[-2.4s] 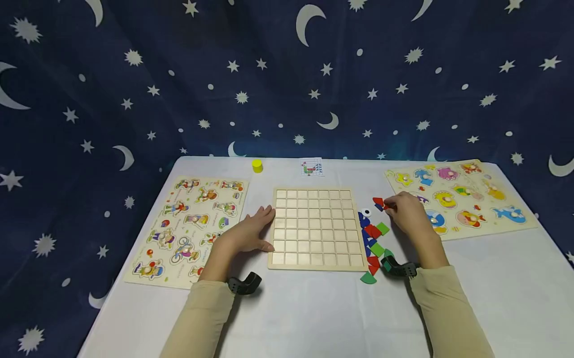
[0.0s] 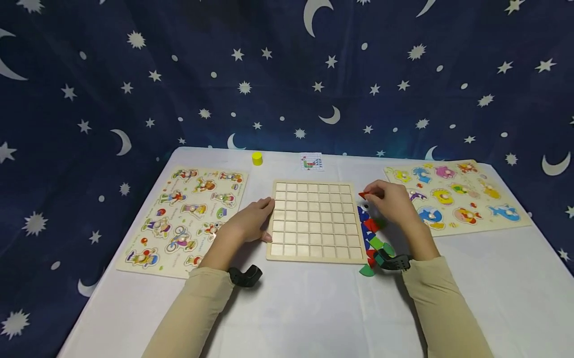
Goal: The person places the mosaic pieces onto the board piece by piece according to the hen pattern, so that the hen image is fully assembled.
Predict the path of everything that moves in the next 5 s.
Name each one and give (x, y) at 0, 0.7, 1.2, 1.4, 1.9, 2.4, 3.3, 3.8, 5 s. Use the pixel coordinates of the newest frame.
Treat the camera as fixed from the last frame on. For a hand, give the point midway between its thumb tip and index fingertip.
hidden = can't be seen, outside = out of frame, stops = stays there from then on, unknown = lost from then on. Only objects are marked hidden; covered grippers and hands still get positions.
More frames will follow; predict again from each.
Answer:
red triangle mosaic piece: (363, 195) (289, 200) (281, 203) stops
right hand: (368, 195) (292, 200) (286, 203) (285, 204) (284, 205) (284, 204) (285, 204) (295, 191) (380, 198)

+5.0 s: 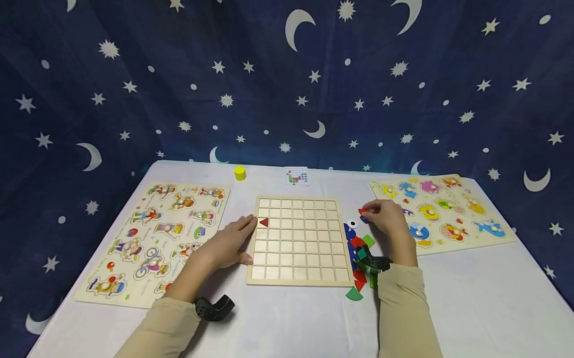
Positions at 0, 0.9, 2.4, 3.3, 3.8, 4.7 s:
red quarter-circle mosaic piece: (364, 211) (353, 202) (277, 211) stops
right hand: (366, 213) (356, 201) (280, 207) stops

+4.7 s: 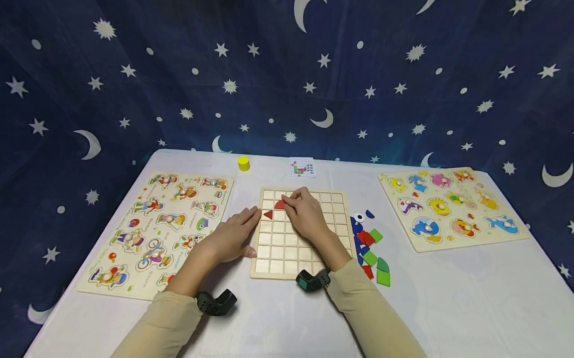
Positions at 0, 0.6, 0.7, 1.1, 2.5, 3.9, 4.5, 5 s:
right hand: (285, 201) (285, 200) (285, 200) (284, 201) (340, 200) (360, 218) stops

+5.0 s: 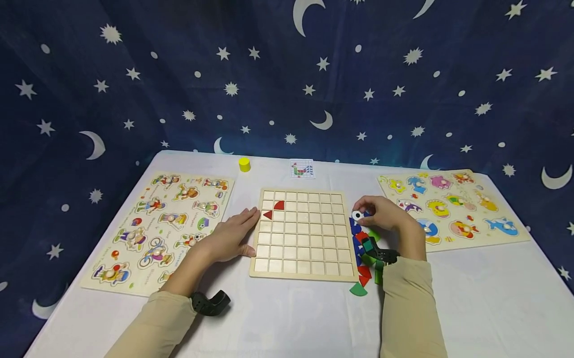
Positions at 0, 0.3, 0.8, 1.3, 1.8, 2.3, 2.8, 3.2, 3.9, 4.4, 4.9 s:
white eye mosaic piece: (357, 215) (357, 213) (354, 211) (352, 205) (319, 198) (289, 211) (280, 215) stops
right hand: (358, 218) (358, 216) (355, 213) (354, 206) (321, 199) (292, 210) (282, 212) (277, 215) stops

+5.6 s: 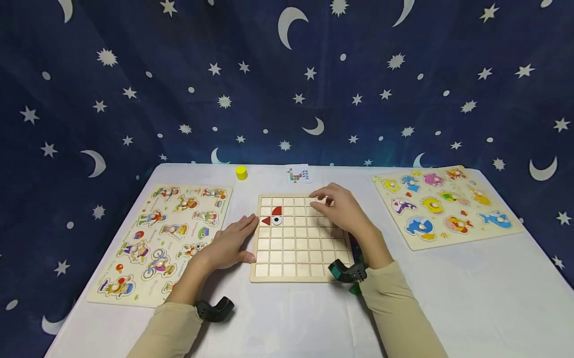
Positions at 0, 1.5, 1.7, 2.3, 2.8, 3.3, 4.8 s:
green square mosaic piece: hidden (370, 235) (370, 233) (370, 233) (372, 233) (369, 227) (281, 226)
right hand: (313, 202) (372, 238) (372, 237) (371, 237) (372, 236) (372, 228) (284, 224)

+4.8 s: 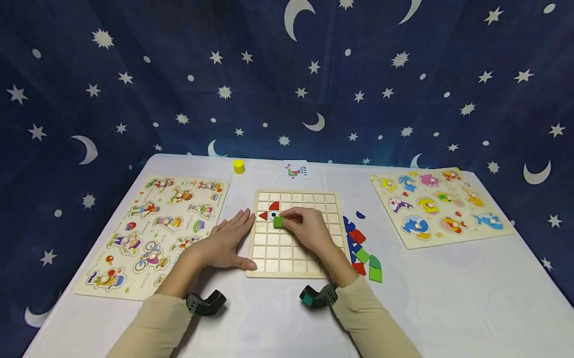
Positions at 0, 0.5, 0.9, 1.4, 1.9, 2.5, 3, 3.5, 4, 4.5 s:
right hand: (282, 220) (278, 224) (277, 226) (278, 227) (277, 225) (277, 226) (277, 230) (277, 229) (333, 219) (361, 230)

